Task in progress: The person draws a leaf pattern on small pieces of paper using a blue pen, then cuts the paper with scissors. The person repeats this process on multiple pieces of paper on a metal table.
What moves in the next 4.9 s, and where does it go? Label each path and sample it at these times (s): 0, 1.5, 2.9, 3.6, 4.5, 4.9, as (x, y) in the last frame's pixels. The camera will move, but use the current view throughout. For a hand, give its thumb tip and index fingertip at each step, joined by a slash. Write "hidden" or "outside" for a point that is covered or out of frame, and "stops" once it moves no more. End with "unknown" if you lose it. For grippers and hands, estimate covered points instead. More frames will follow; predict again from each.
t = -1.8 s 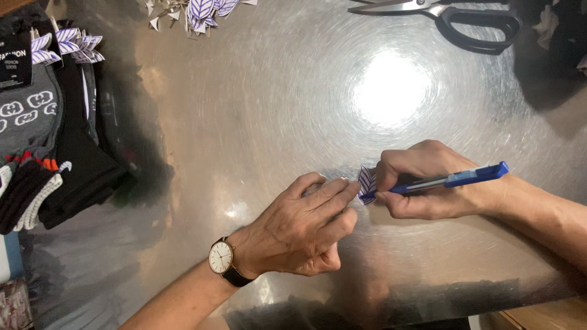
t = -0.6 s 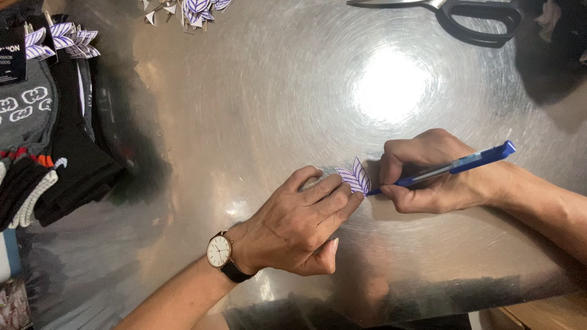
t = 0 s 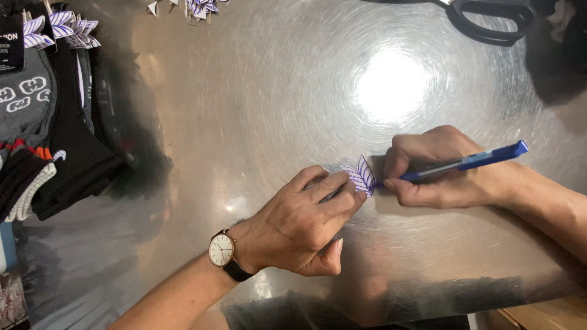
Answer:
blue ballpoint pen: (451, 167) (449, 169) (445, 153) outside stops
paper leaf cutout with blue pattern: (361, 177) (363, 176) (363, 181) (396, 203) (438, 191) (442, 210)
left hand: (327, 241)/(351, 205) (325, 238)/(340, 212) (329, 244)/(347, 208) (389, 199)/(394, 192) outside unknown
right hand: (392, 189)/(398, 184) (391, 198)/(401, 191) (408, 124)/(413, 102) (406, 292)/(400, 245) (486, 287)/(488, 252) (469, 319)/(492, 285)

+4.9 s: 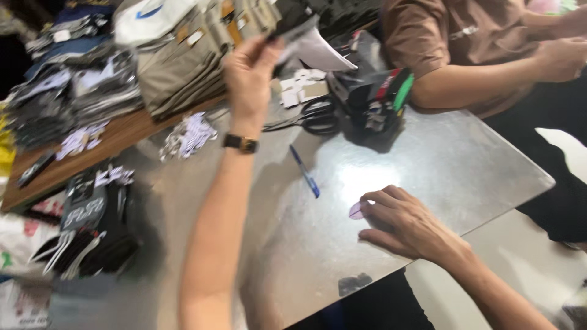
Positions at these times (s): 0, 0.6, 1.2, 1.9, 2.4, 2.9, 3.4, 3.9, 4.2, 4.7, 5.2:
paper leaf cutout with blue pattern: (357, 211) (367, 207) (261, 186) (263, 182) (229, 180) (198, 177) (169, 175) stops
white Nike sock pair: (312, 50) (236, 238) (230, 238) (232, 233) (245, 241) (149, 240) (115, 218) (156, 203) stops
left hand: (280, 43)/(280, 32) (265, 250)/(263, 235) (259, 191)/(257, 190) (265, 196)/(261, 193) (272, 196)/(254, 183) (198, 253)/(180, 244) (207, 229)/(182, 216) (215, 190)/(186, 181) (210, 196)/(179, 186) (203, 194)/(177, 181) (200, 194)/(175, 182)
right hand: (361, 239)/(367, 218) (393, 209)/(390, 204) (287, 184)/(277, 184) (278, 182)/(271, 174) (271, 181)/(269, 165) (182, 186)/(183, 174) (220, 151)/(212, 145) (184, 164)/(175, 153) (201, 154)/(191, 142) (295, 105)/(295, 86) (295, 81)/(300, 73)

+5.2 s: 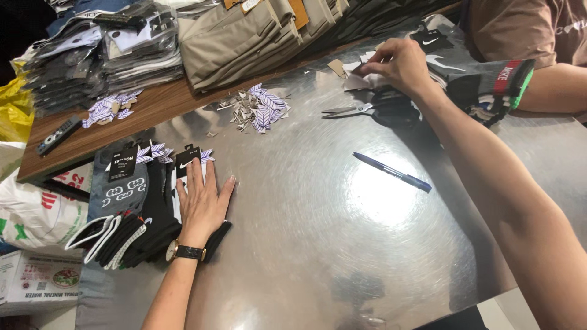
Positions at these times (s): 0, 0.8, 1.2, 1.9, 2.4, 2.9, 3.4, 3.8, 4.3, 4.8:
small blank paper card: hidden hidden (305, 175) (306, 183) (308, 184) (313, 186) (307, 194) (307, 194) (308, 196) (309, 200)
left hand: (232, 180)/(207, 161) (325, 206)/(315, 173) (316, 206)/(306, 189) (307, 199)/(305, 191) (309, 196)/(301, 183) (314, 197)/(307, 179) (307, 205)/(303, 191) (306, 202)/(300, 191) (306, 208)/(303, 207) (305, 204)/(303, 197)
right hand: (364, 71)/(371, 62) (359, 85)/(356, 82) (360, 81)/(369, 77) (346, 78)/(352, 72) (330, 122)/(333, 117) (326, 193)/(321, 178) (318, 200)/(313, 185) (316, 201)/(308, 184) (322, 203)/(317, 196) (318, 202)/(314, 193)

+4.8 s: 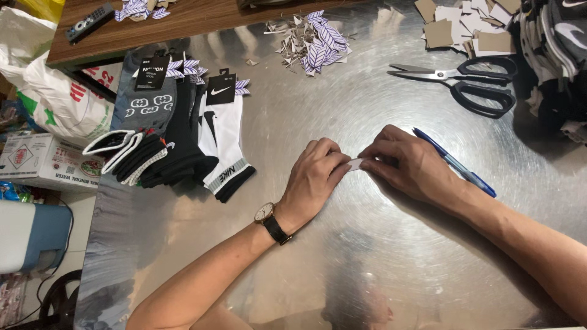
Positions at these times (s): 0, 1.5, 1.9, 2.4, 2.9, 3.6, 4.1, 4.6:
blue ballpoint pen: (454, 162) hidden (490, 107) (446, 128) stops
black-handled scissors: (450, 77) (450, 77) (450, 77) (469, 77) (477, 83) (393, 148) (381, 146) (380, 147)
small blank paper card: (355, 164) (361, 157) (346, 158) (349, 149) (344, 149) (358, 87) (356, 95) (355, 95)
left hand: (350, 168)/(348, 159) (355, 163)/(356, 162) (343, 165)/(342, 161) (348, 155)/(350, 150) (340, 156)/(342, 153) (355, 103)/(355, 93) (354, 107)/(353, 94) (351, 108)/(353, 94)
right hand: (365, 170)/(362, 158) (389, 160)/(382, 150) (483, 125)/(484, 113) (474, 110)/(486, 88) (489, 116)/(509, 112) (394, 173)/(369, 147) (377, 170)/(365, 149) (373, 167)/(368, 154)

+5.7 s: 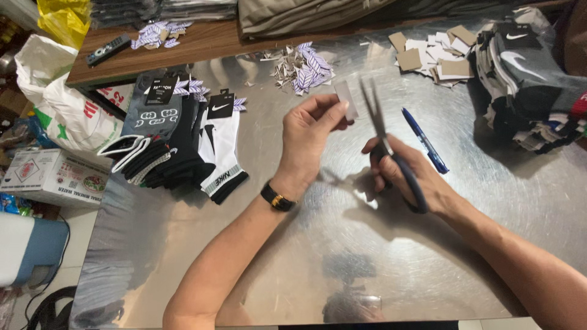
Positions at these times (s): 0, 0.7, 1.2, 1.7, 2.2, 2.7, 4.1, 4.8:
black-handled scissors: (385, 144) (436, 121) (399, 143) (393, 142) (395, 141) (392, 133) (395, 145) (408, 137)
small blank paper card: (345, 100) (343, 106) (371, 103) (376, 108) (381, 107) (378, 101) (368, 110) (349, 122)
left hand: (342, 107)/(345, 103) (344, 102)/(347, 104) (366, 106)/(368, 101) (372, 112)/(375, 106) (374, 109)/(376, 103) (372, 107)/(375, 100) (362, 111)/(365, 103) (349, 115)/(352, 107)
right hand: (383, 161)/(365, 155) (440, 128)/(402, 132) (389, 158)/(375, 149) (384, 161)/(373, 150) (382, 155)/(378, 147) (384, 153)/(373, 145) (385, 157)/(381, 161) (400, 147)/(385, 153)

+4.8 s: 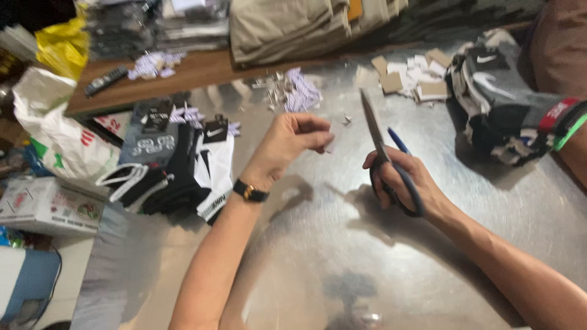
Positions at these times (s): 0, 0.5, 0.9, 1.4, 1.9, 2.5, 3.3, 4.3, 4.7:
black-handled scissors: (383, 154) (391, 142) (380, 153) (361, 178) (359, 178) (357, 177) (359, 175) (319, 182) (386, 181)
small blank paper card: (329, 143) (362, 183) (346, 172) (334, 143) (335, 143) (333, 143) (329, 142) (343, 152) (349, 156)
left hand: (328, 137)/(331, 130) (354, 190)/(360, 178) (341, 173)/(344, 166) (331, 149)/(329, 137) (330, 149)/(329, 139) (328, 149)/(327, 140) (326, 146)/(323, 136) (273, 225)/(273, 220) (344, 156)/(345, 158)
right hand: (378, 164)/(366, 170) (369, 170)/(372, 155) (365, 173)/(362, 153) (363, 198)/(343, 187) (355, 196)/(347, 189) (351, 196)/(346, 190) (349, 193)/(352, 192) (315, 176)/(301, 176) (387, 199)/(364, 187)

